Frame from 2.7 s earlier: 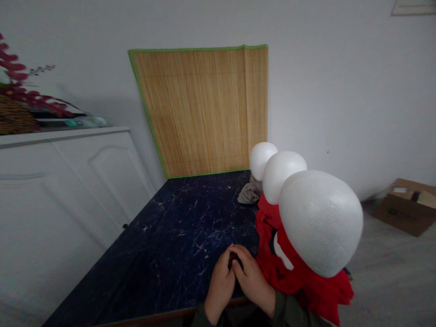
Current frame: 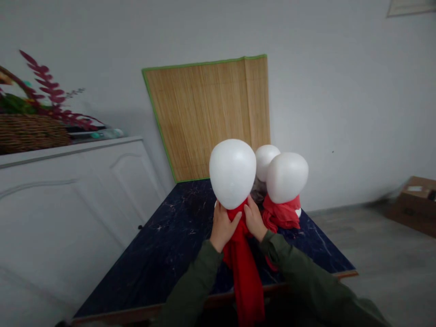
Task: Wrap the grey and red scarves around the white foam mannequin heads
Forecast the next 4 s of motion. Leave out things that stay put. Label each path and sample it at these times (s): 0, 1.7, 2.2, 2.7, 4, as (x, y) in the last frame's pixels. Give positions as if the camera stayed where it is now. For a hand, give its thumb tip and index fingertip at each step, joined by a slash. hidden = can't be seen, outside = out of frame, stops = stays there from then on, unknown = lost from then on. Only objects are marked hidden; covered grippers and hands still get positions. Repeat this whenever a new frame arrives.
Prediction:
white foam mannequin head: (232, 176) (215, 189) stops
bright red scarf: (241, 245) (225, 239) (233, 236) (235, 239) (240, 231)
left hand: (239, 213)/(230, 198) (200, 224)/(201, 223) (174, 219)/(171, 214) (216, 229)/(212, 220) (190, 173)/(190, 174)

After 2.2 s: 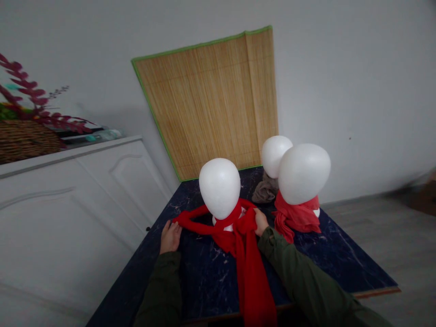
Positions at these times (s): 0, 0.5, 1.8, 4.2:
bright red scarf: (244, 240) (246, 245) (252, 237) (203, 246)
left hand: (179, 224)/(175, 218) (225, 234)/(220, 224) (192, 173)/(193, 174) (209, 209)/(212, 199)
right hand: (251, 207)/(245, 209) (235, 216)/(237, 219) (254, 204)/(253, 201) (221, 244)/(217, 242)

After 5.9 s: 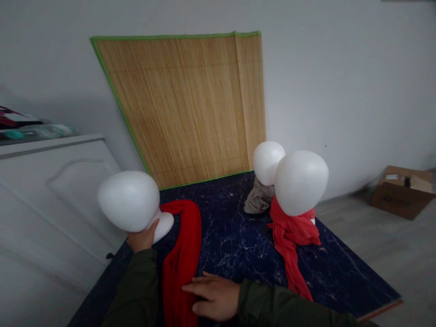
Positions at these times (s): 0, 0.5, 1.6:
right hand: (193, 314)/(180, 289) (204, 274)/(192, 282) (313, 206)/(309, 203)

